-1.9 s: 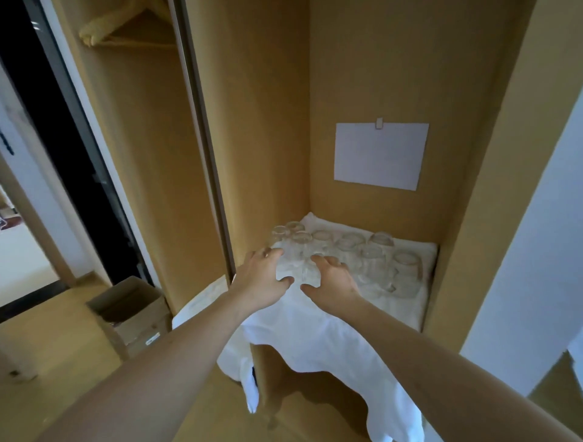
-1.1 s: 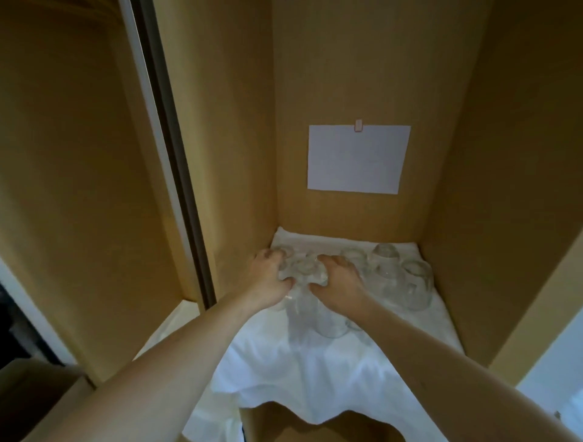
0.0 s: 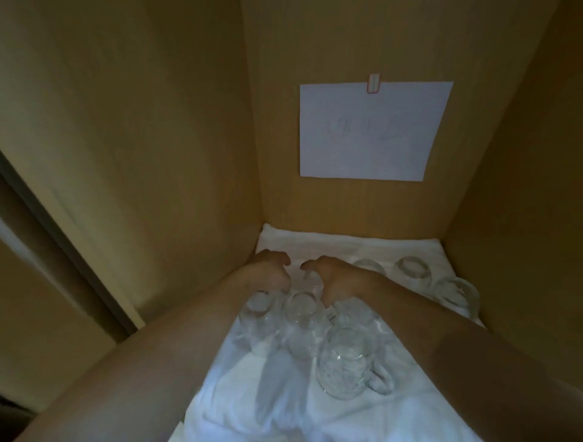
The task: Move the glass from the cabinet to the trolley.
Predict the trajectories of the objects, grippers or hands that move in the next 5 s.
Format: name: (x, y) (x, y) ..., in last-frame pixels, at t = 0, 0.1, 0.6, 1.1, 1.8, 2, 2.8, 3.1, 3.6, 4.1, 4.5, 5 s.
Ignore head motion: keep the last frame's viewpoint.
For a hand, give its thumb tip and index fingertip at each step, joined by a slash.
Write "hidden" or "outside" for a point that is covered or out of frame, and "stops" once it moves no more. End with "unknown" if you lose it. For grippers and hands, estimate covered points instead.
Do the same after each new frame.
dimpled glass mug: hidden hidden (283, 279) (276, 217) (308, 174) (310, 169) (327, 175) (341, 208) (470, 378) hidden hidden hidden
dimpled glass mug: (308, 278) (308, 278) (313, 282) (333, 225) (402, 189) (401, 187) (422, 203) (453, 234) outside hidden hidden hidden
left hand: (286, 287)/(289, 260) (288, 293)/(289, 262) (280, 299)/(288, 267) (292, 213)/(266, 194) (310, 165)/(312, 174) (292, 145)/(314, 167) (329, 152)/(339, 164) (345, 177)/(355, 191) (502, 338)/(505, 352) outside unknown
right hand: (324, 308)/(304, 266) (323, 309)/(301, 266) (321, 307)/(302, 271) (319, 231)/(348, 211) (421, 180)/(398, 188) (414, 179)/(396, 187) (417, 194)/(405, 189) (462, 218)/(431, 216) outside unknown

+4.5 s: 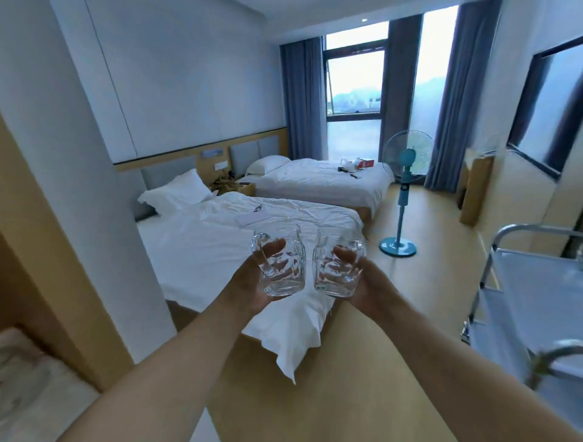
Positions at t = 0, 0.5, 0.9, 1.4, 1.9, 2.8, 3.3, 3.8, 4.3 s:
dimpled glass mug: (281, 261) (383, 248) (406, 230) (419, 213) (448, 217) (507, 245) (533, 260) (581, 287) outside
dimpled glass mug: (338, 262) (436, 256) (454, 243) (455, 221) (480, 226) (533, 260) (543, 269) outside outside
left hand: (286, 248)/(294, 256) (396, 241)/(399, 245) (415, 224)/(421, 229) (428, 206)/(432, 213) (457, 211)/(460, 219) (512, 242)/(509, 253) (541, 259)/(544, 260) (572, 291)/outside outside
right hand: (333, 259)/(323, 257) (432, 248)/(421, 243) (450, 234)/(446, 233) (452, 215)/(454, 217) (476, 218)/(476, 225) (526, 249)/(539, 262) (535, 264)/(551, 271) (570, 296)/outside (581, 303)/outside

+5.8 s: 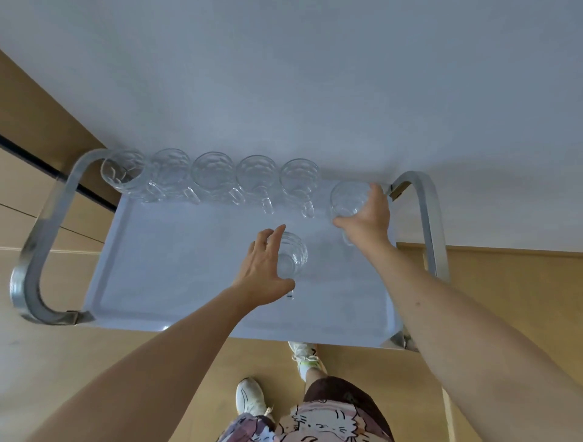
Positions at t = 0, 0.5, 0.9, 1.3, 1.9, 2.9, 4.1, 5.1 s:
dimpled glass mug: (289, 255) (289, 255) (289, 255) (287, 254) (381, 220) (380, 187) (383, 179) (381, 178)
dimpled glass mug: (350, 204) (343, 187) (345, 182) stops
left hand: (291, 284)/(279, 226) (305, 280)/(284, 230) (307, 283)/(273, 225) (248, 265)/(248, 236) (326, 217)/(326, 191) (342, 198)/(344, 158) (349, 195)/(340, 160) (354, 191)/(338, 152)
right hand: (333, 220)/(366, 188) (326, 202)/(360, 170) (309, 241)/(322, 212) (276, 283)/(302, 227) (364, 240)/(401, 211) (374, 208)/(392, 161) (372, 202)/(387, 169) (368, 201)/(387, 153)

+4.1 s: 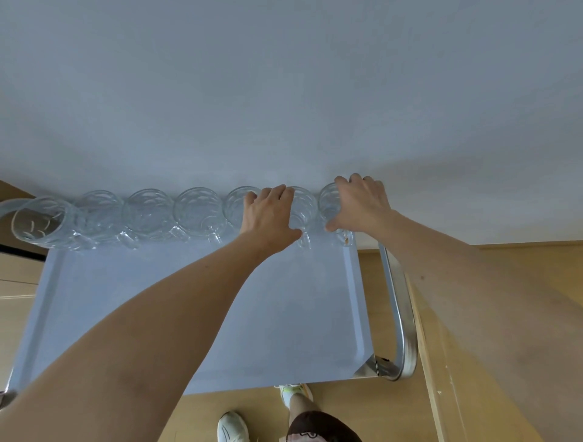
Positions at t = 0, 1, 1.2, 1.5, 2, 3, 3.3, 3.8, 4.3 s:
left hand: (301, 228)/(289, 189) (303, 224)/(283, 182) (297, 225)/(278, 180) (296, 235)/(282, 180) (359, 336)/(368, 234) unknown
right hand: (326, 232)/(340, 194) (320, 233)/(337, 179) (321, 238)/(341, 181) (323, 252)/(350, 185) (384, 361)/(466, 281) unknown

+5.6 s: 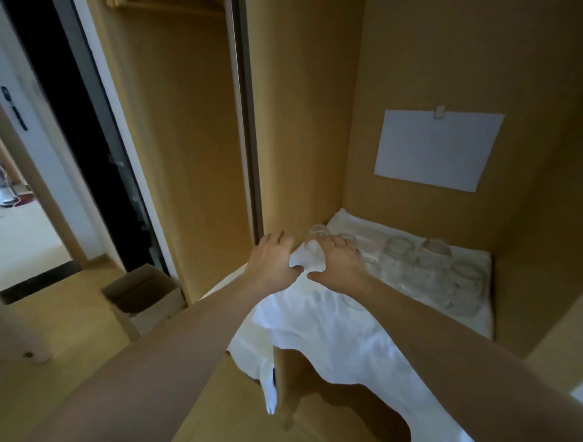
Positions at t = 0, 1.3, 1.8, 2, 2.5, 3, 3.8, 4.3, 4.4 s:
dimpled glass mug: (398, 256) (398, 256) (404, 248) (405, 253) (401, 231) (389, 164) (356, 149) (421, 193) (467, 209)
tall clear glass tumbler: (435, 255) (435, 255) (433, 251) (432, 249) (431, 245) (444, 182) (452, 193) (550, 269) outside
left hand: (301, 265)/(292, 238) (382, 238)/(393, 217) (382, 258)/(415, 241) (387, 262)/(414, 251) (384, 242)/(406, 219) (392, 164)/(379, 169) (364, 155)/(375, 162) (424, 212)/(442, 198) (470, 234)/(491, 213)
right hand: (307, 274)/(317, 237) (410, 239)/(434, 226) (420, 261)/(431, 242) (423, 263)/(429, 246) (420, 253)/(438, 236) (427, 179)/(466, 192) (408, 199)/(455, 201) (457, 258)/(572, 264) (511, 289)/outside

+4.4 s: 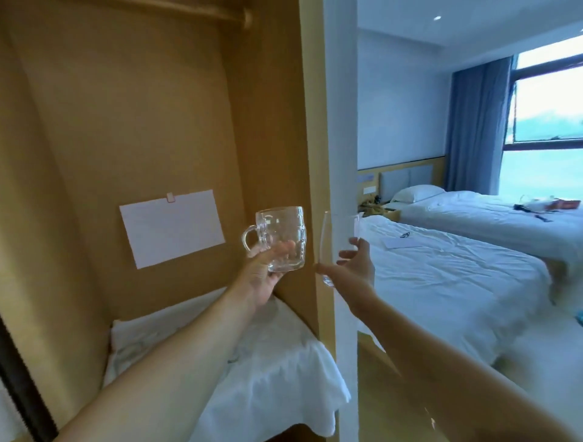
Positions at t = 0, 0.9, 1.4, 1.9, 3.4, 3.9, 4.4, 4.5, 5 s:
dimpled glass mug: (280, 239) outside outside outside outside outside outside outside outside
tall clear glass tumbler: (339, 248) outside outside outside outside outside outside outside outside
left hand: (293, 248)/(282, 238) outside outside outside outside outside outside outside outside
right hand: (313, 265)/(346, 240) outside outside outside outside outside outside outside outside

